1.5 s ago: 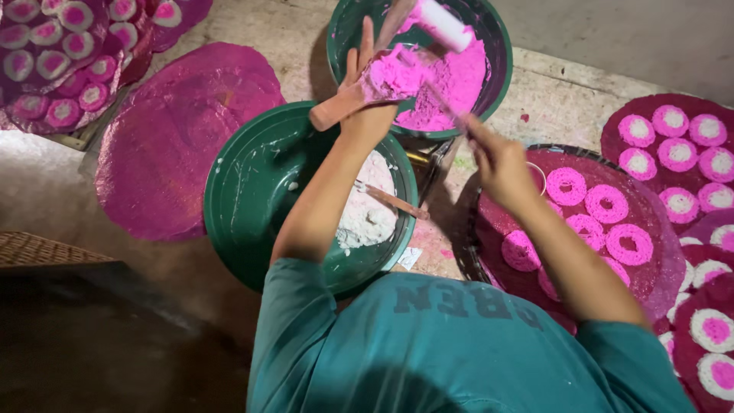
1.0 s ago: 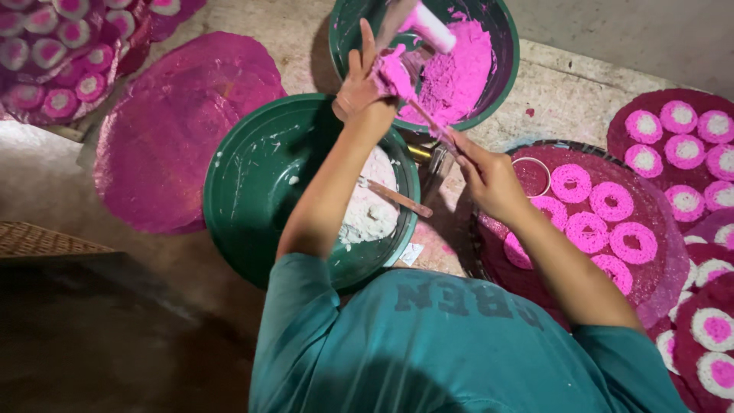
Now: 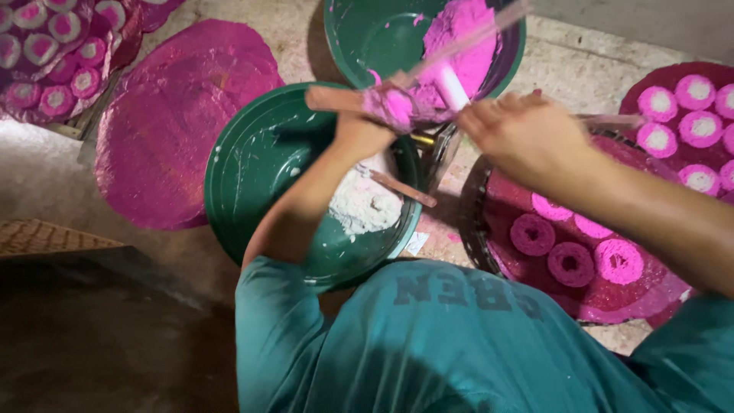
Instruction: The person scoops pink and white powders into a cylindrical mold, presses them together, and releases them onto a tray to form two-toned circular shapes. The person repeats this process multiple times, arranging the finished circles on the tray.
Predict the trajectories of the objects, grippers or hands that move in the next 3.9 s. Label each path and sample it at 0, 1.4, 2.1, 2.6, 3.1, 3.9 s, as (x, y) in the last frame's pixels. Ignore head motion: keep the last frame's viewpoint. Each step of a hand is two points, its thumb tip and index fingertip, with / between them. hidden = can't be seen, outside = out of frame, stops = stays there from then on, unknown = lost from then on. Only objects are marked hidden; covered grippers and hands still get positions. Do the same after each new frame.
wooden lever press with pink dough: (396, 98) (360, 83) (501, 164) (519, 216) (670, 208) (632, 196)
pink-stained spatula knife: (591, 120) (583, 111) (462, 76) stops
thin white ring mold: (539, 166) (539, 166) (539, 166) (539, 166) (542, 147) (516, 196)
left hand: (405, 115)/(405, 83) (360, 95)/(354, 66) (482, 196)/(489, 168) (496, 235)/(496, 225) (550, 151)/(553, 127) (503, 232)/(481, 203)
right hand: (492, 136)/(472, 112) (475, 123)/(454, 92) (640, 100)/(630, 36) (551, 234)/(569, 200) (668, 279)/(640, 233) (650, 258)/(623, 236)

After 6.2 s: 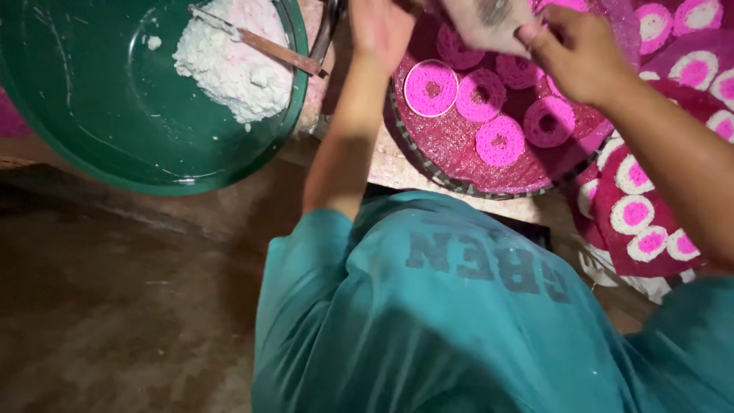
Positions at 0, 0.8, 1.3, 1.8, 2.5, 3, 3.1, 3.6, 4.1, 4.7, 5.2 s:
wooden lever press with pink dough: (487, 18) outside outside stops
wooden lever press with white dough: (327, 29) (327, 29) (327, 29) (366, 14) (558, 111) (518, 353) (511, 379) (249, 299) (57, 160) (65, 159) (35, 140)
wooden-handled knife with white dough: (262, 44) (262, 44) (262, 44) (262, 44) (262, 44) (262, 44) (262, 44) (262, 44) (314, 51) (255, 95) (324, 118)
thin white ring mold: (431, 88) (404, 96) (360, 129) (371, 142) (390, 163) stops
left hand: outside (411, 128)/(376, 67) (372, 133)/(352, 79) (367, 65)/(343, 39) (498, 188)/(498, 139) (495, 332)/(513, 310) (466, 342)/(484, 314) (306, 302)/(311, 278) (128, 168)/(63, 143) (133, 154)/(25, 121) (134, 136)/outside
right hand: (524, 31)/(540, 49) outside outside (558, 128)/(563, 112) (532, 198)/(532, 155) (579, 328)/(581, 273) (570, 354)/(559, 296) (468, 221)/(480, 203) (341, 76)/(324, 45) (281, 135)/(284, 115) (370, 114)/(352, 112)

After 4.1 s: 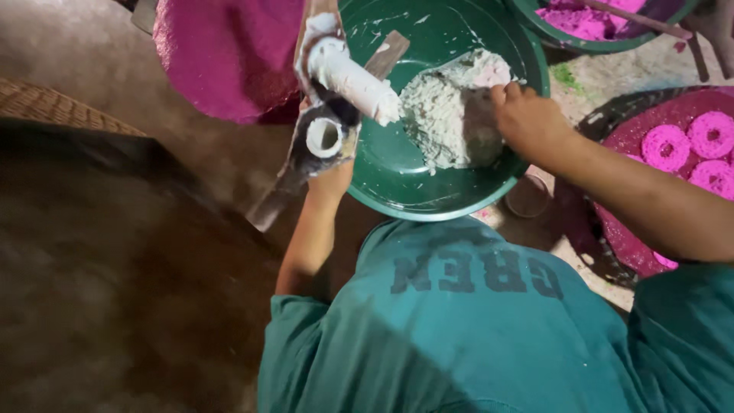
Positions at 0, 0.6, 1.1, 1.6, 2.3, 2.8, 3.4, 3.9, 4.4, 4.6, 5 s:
wooden lever press with white dough: (327, 109) (333, 107) (333, 89) (412, 116) (388, 91) (376, 76) (432, 107) (418, 102) (419, 105) (424, 106) (396, 73)
wooden-handled knife with white dough: (491, 92) (431, 116) (484, 140) (443, 120) (462, 114) (446, 104) (424, 89) (445, 105) (459, 111) (495, 128) (440, 87)
left hand: (356, 126)/(335, 101) (365, 118)/(331, 81) (377, 104)/(340, 54) (430, 145)/(435, 101) (410, 110)/(391, 73) (400, 87)/(383, 53) (439, 113)/(425, 56) (425, 116)/(423, 55) (429, 132)/(431, 82) (436, 141)/(440, 85) (408, 86)/(382, 36)
right hand: (507, 112)/(503, 87) (440, 147)/(447, 134) (524, 141)/(507, 140) (472, 137)/(466, 124) (525, 148)/(500, 112) (478, 139)/(468, 112) (480, 90)/(473, 84) (461, 126)/(470, 114) (494, 129)/(493, 120) (460, 141)/(460, 131) (478, 135)/(456, 88)

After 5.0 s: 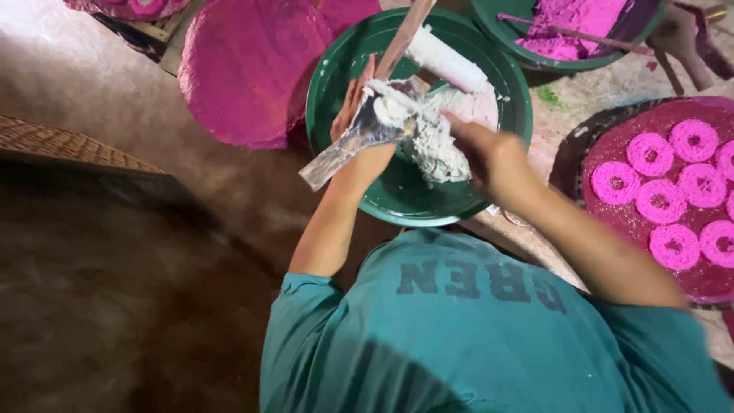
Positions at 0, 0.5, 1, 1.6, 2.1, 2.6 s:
wooden lever press with white dough: (384, 103) (379, 87) (488, 152) (706, 361) outside outside
wooden-handled knife with white dough: (427, 115) (418, 134) (466, 156) (522, 181) stops
left hand: (396, 115)/(369, 68) (392, 101)/(347, 47) (439, 207)/(465, 174) (665, 356)/(678, 326) outside outside
right hand: (466, 160)/(443, 116) (444, 165)/(435, 143) (645, 183)/(656, 94) outside outside outside

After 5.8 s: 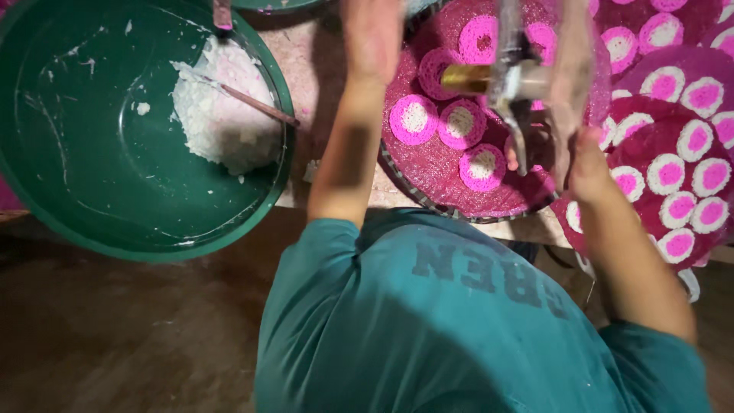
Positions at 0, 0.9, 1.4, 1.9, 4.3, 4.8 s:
wooden lever press with white dough: (533, 80) (464, 54) (504, 43) (500, 69) (572, 83) (552, 54)
right hand: (601, 135)/(520, 120) (514, 78)/(505, 115) (544, 73)/(536, 110) (546, 91)/(519, 127) (611, 108)/(594, 126) (587, 83)/(571, 97)

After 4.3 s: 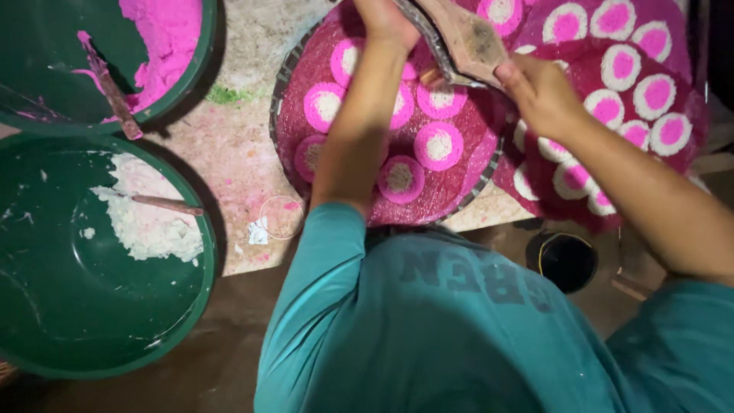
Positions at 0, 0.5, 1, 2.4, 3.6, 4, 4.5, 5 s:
wooden lever press with white dough: (461, 46) (422, 32) (279, 91) (250, 275) stops
round woven tray with pink mesh liner: (390, 117) (390, 117) (390, 117) (390, 117) (309, 154) (321, 156) (304, 164) (306, 169)
right hand: (500, 62)/(503, 80) (456, 55)/(460, 65) (338, 122)/(332, 105) (272, 286)/(255, 281) (417, 123)/(402, 120) (401, 139)/(414, 129) (384, 134)/(379, 124) (382, 142)/(373, 125)

